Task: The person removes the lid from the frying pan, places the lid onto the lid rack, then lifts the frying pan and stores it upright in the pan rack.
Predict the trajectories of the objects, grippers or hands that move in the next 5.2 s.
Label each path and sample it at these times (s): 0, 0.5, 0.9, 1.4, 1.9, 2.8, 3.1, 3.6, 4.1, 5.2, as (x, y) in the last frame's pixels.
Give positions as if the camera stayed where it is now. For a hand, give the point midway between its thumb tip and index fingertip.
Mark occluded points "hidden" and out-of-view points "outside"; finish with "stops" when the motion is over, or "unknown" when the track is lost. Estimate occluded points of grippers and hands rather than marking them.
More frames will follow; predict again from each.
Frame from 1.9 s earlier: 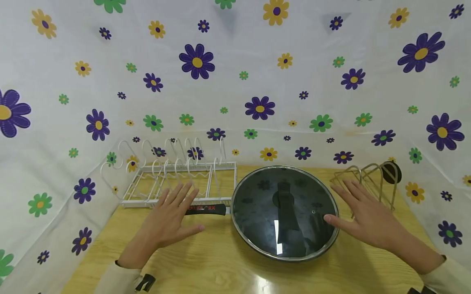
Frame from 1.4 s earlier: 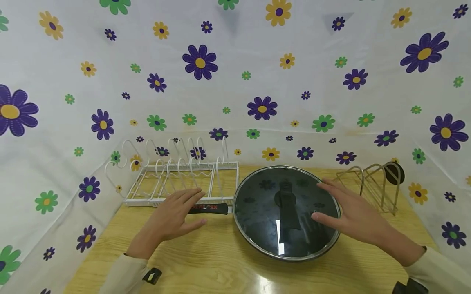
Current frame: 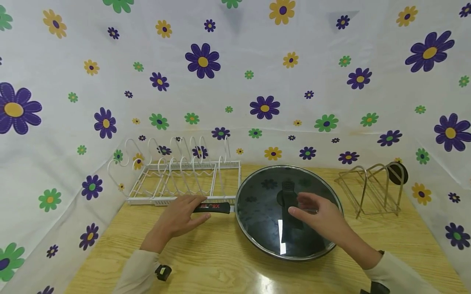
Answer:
right hand: (284, 198) (280, 201) (280, 203) (278, 200) (275, 201) stops

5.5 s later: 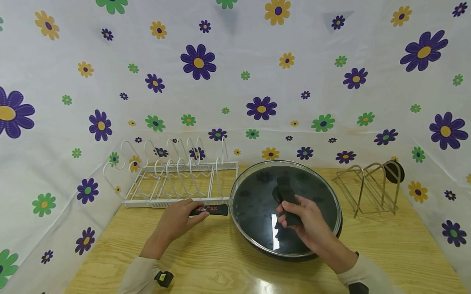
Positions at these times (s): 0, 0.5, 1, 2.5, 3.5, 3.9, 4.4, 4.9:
glass lid with black handle: (285, 205) (288, 197) (298, 182) (342, 157) (382, 143) (394, 139) (414, 134) (428, 130)
left hand: (201, 207) (201, 206) (204, 201) (254, 172) (282, 161) (294, 162) (312, 164) (327, 169)
right hand: (271, 198) (275, 192) (283, 180) (317, 164) (345, 159) (353, 158) (372, 153) (381, 150)

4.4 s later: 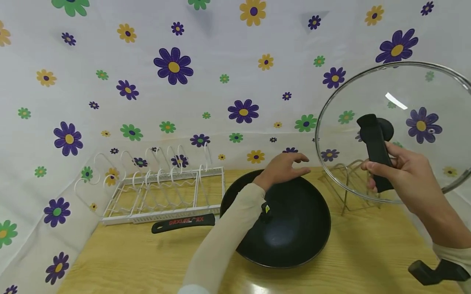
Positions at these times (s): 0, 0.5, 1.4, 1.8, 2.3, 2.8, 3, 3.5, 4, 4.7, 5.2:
glass lid with black handle: (392, 131) (405, 127) (414, 124) (415, 126) (418, 131) (411, 135) (409, 137) (406, 142) (404, 145) (396, 149) (392, 151)
left hand: (297, 165) (312, 168) (324, 168) stops
right hand: (354, 152) (363, 148) (373, 147) (370, 149) (371, 155) (366, 160) (365, 160) (361, 165) (360, 167) (354, 173) (350, 177)

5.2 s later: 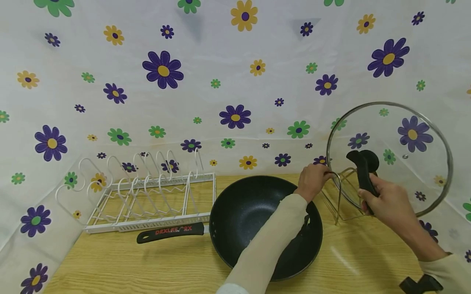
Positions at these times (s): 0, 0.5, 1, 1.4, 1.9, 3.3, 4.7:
glass lid with black handle: (384, 159) (379, 162) (375, 165) (373, 167) (370, 168) (363, 167) (357, 169)
right hand: (343, 185) (342, 182) (339, 185) (340, 186) (338, 187) (333, 185) (327, 188)

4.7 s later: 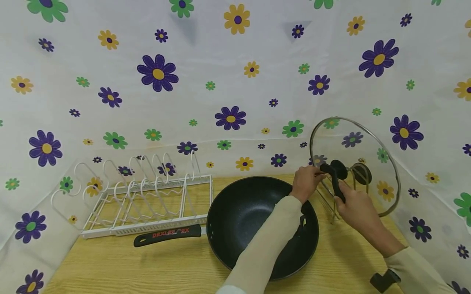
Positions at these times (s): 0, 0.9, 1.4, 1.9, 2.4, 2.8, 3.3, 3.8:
left hand: (312, 173) (312, 174) (301, 170) (291, 166) (273, 173) (233, 183) (200, 207) (184, 223)
right hand: (322, 187) (320, 191) (317, 192) (323, 187) (315, 181) (304, 183) (293, 194) (289, 201)

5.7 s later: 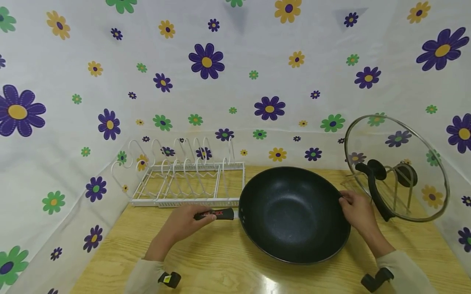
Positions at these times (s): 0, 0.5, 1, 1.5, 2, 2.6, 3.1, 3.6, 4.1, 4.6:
black frying pan: (294, 216) (293, 214) (292, 212) (291, 209) (291, 206) (292, 202) (291, 197) (290, 195) stops
left hand: (209, 210) (209, 214) (210, 218) (210, 223) (214, 228) (221, 235) (229, 238) (238, 243) (248, 250) (264, 259)
right hand: (326, 191) (323, 187) (320, 184) (315, 178) (311, 173) (306, 167) (301, 161) (296, 159) (293, 157) (288, 156)

